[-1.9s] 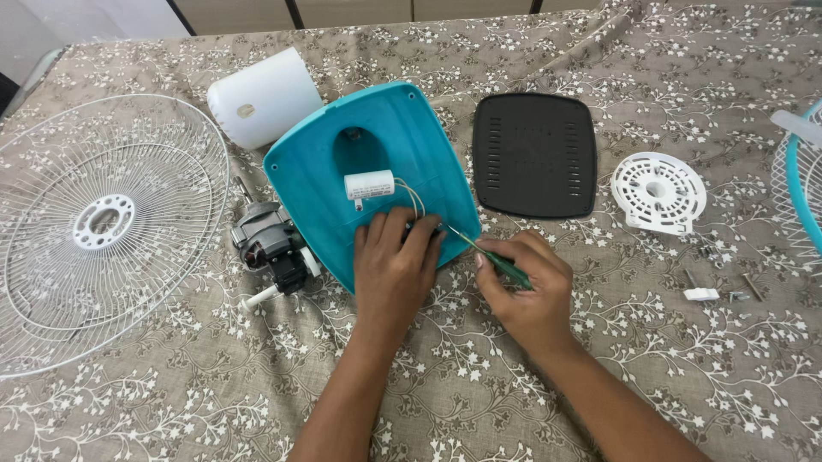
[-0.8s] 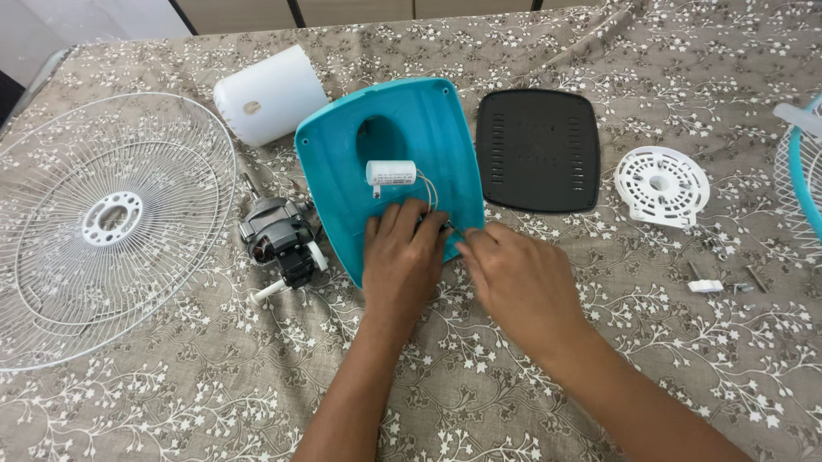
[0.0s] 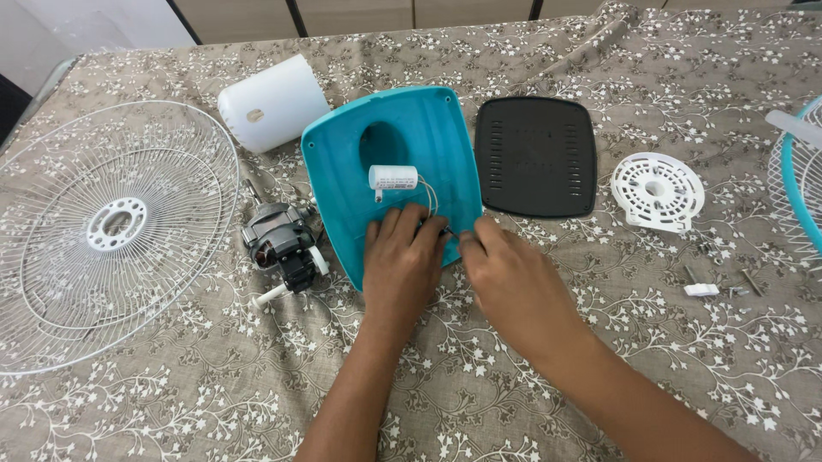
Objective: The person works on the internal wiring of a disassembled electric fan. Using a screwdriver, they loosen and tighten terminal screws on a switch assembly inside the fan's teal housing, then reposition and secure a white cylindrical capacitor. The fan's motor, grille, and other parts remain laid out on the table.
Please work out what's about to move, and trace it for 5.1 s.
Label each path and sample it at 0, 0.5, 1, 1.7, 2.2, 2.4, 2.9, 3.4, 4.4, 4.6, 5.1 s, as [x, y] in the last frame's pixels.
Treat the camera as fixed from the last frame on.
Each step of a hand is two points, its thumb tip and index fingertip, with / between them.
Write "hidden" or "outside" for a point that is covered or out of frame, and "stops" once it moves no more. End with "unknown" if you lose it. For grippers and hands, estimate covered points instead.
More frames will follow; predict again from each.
green-handled screwdriver: [456, 236] [463, 243] [456, 234] [461, 240] [458, 237] [461, 238] [463, 238] [462, 238] [476, 247] stops
right hand: [479, 268]/[471, 239] [465, 260]/[478, 244] [484, 263]/[471, 234] [466, 257]/[474, 232] [483, 257]/[474, 236] [485, 255]/[478, 232] [478, 262]/[474, 243] [465, 256]/[476, 248] [472, 256]/[477, 239] [472, 259]/[474, 240] [466, 253]/[475, 237]

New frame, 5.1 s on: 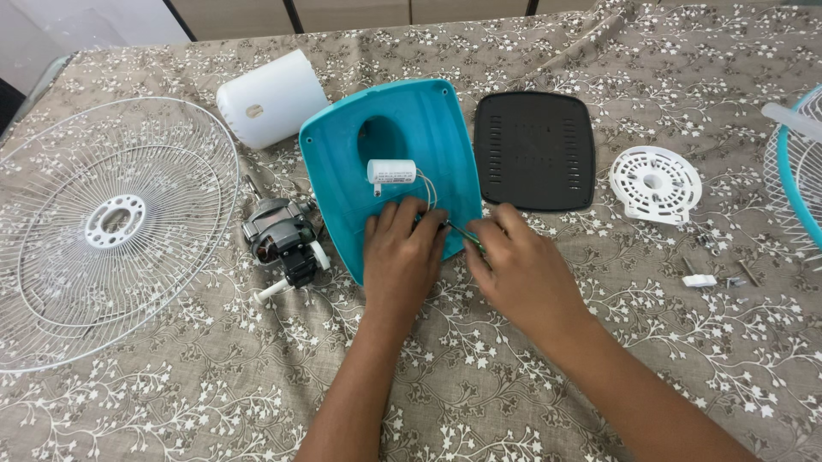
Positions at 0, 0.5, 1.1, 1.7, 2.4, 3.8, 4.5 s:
green-handled screwdriver: [474, 240] [460, 231] [459, 232] [458, 234] [458, 232] [562, 285] [812, 311]
right hand: [467, 247]/[475, 230] [483, 249]/[474, 232] [448, 240]/[455, 221] [449, 239]/[457, 217] [454, 232]/[454, 219] [543, 280]/[543, 267] [769, 299]/[772, 285]

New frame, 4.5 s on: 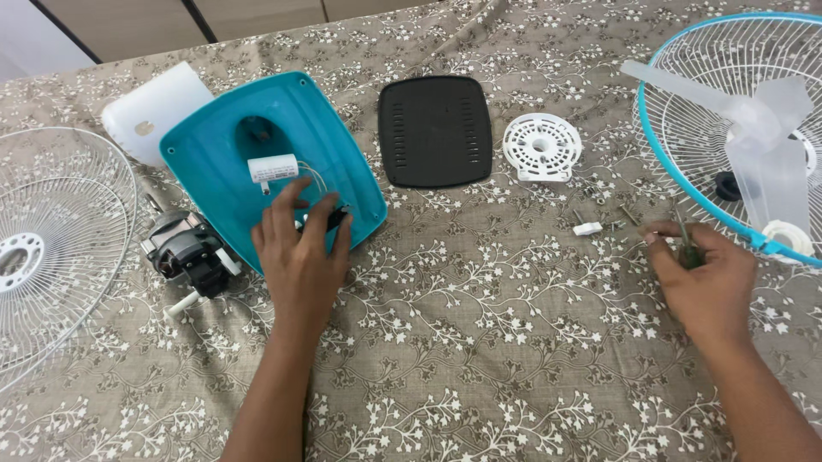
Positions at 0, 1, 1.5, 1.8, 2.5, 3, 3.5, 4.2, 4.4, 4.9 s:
teal fan base housing: [274, 164] [286, 182] [284, 153] [280, 147] stops
green-handled screwdriver: [688, 248] [539, 287] [333, 214] [334, 208] [332, 209] [334, 208] [322, 182] [287, 173] [295, 176] [283, 179]
left hand: [346, 221]/[332, 200] [245, 181]/[201, 130] [278, 200]/[250, 155] [289, 193]/[256, 158] [289, 190]/[255, 157] [289, 192]/[256, 160] [289, 191]/[258, 159] [283, 193]/[259, 160] [284, 194]/[257, 160] [287, 189]/[263, 176]
right hand: [654, 242]/[656, 229] [517, 285]/[525, 254] [315, 214]/[309, 193] [320, 209]/[317, 187] [321, 211]/[318, 191] [323, 210]/[317, 191] [301, 189]/[305, 177] [329, 184]/[301, 169] [310, 192]/[335, 177] [299, 202]/[308, 175]

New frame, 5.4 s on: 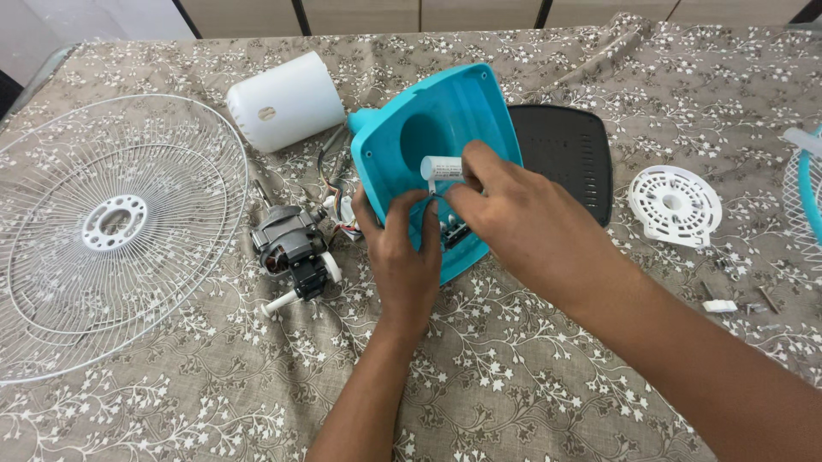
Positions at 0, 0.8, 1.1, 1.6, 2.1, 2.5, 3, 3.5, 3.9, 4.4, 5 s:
green-handled screwdriver: [444, 198] [449, 198] [444, 200] [444, 201] [488, 208] [474, 200] [456, 197] [475, 204] [454, 214] [442, 219] [500, 252]
white cylindrical capacitor: [443, 168] [443, 168] [443, 168] [443, 168] [443, 168] [443, 168] [443, 168] [443, 168] [443, 168] [444, 167] [463, 200]
right hand: [482, 212]/[473, 199] [472, 214]/[480, 211] [462, 220]/[472, 202] [481, 214]/[476, 204] [473, 214]/[481, 205] [465, 207]/[474, 198] [467, 210]/[468, 199] [478, 216]/[477, 198] [440, 209]/[445, 192] [443, 205]/[442, 190] [465, 242]/[468, 223]

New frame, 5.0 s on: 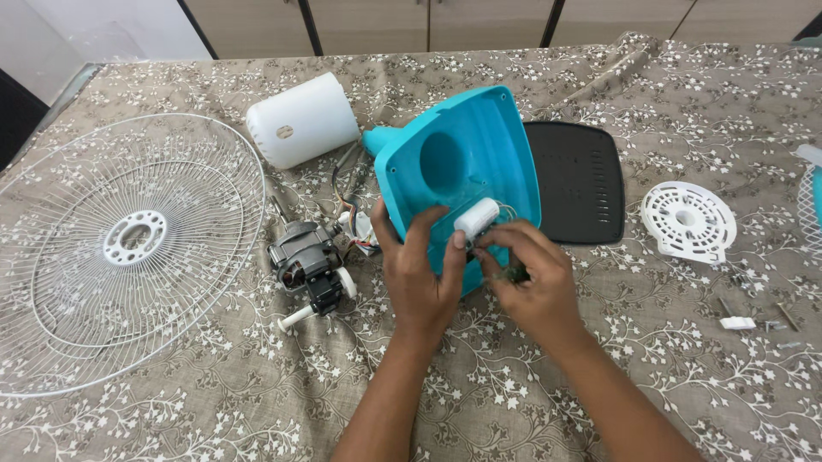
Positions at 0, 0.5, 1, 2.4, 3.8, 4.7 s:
green-handled screwdriver: [514, 271] [518, 277] [517, 270] outside [505, 228] [513, 230]
white cylindrical capacitor: [477, 218] [464, 237] [473, 224] [469, 224] [449, 247] [455, 237]
black push-button switch assembly: [469, 253] [469, 253] [469, 253] [469, 253] [490, 254] [502, 262]
left hand: [459, 232]/[441, 208] [472, 239]/[442, 241] [479, 243]/[455, 225] [474, 236]/[445, 219] [418, 235]/[380, 192] [431, 230]/[388, 191]
right hand: [479, 261]/[482, 242] [485, 261]/[490, 248] [482, 252]/[486, 241] [808, 360]/[821, 346] [480, 228]/[480, 248] [506, 231]/[483, 259]

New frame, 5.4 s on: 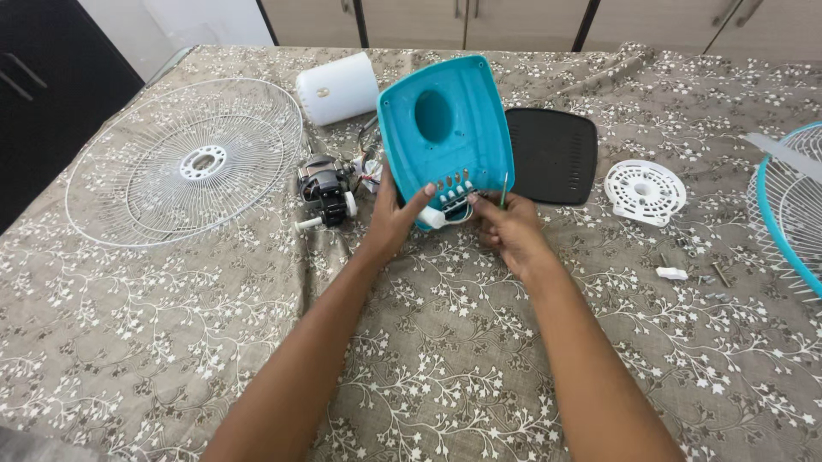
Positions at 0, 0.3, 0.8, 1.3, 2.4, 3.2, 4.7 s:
teal fan base housing: [446, 139] [450, 133] [443, 135] [444, 136] [440, 134] [434, 125] [437, 134]
green-handled screwdriver: [503, 198] [509, 188] [512, 185] [508, 184] [500, 189] [469, 188] [453, 133]
white cylindrical capacitor: [432, 217] [433, 207] [435, 209] [436, 206] [438, 201] [440, 203] [422, 117]
black push-button switch assembly: [457, 203] [461, 195] [460, 184] [456, 184] [455, 178] [451, 172] [441, 183]
left hand: [433, 186]/[398, 142] [456, 218]/[392, 138] [450, 227]/[435, 187] [453, 227]/[430, 190] [452, 217]/[428, 187] [423, 196]/[420, 170] [439, 203]/[423, 181]
right hand: [472, 198]/[475, 202] [476, 185]/[481, 195] [478, 182]/[481, 177] [479, 180]/[478, 176] [460, 189]/[478, 164] [435, 214]/[453, 198] [435, 140]/[446, 113]

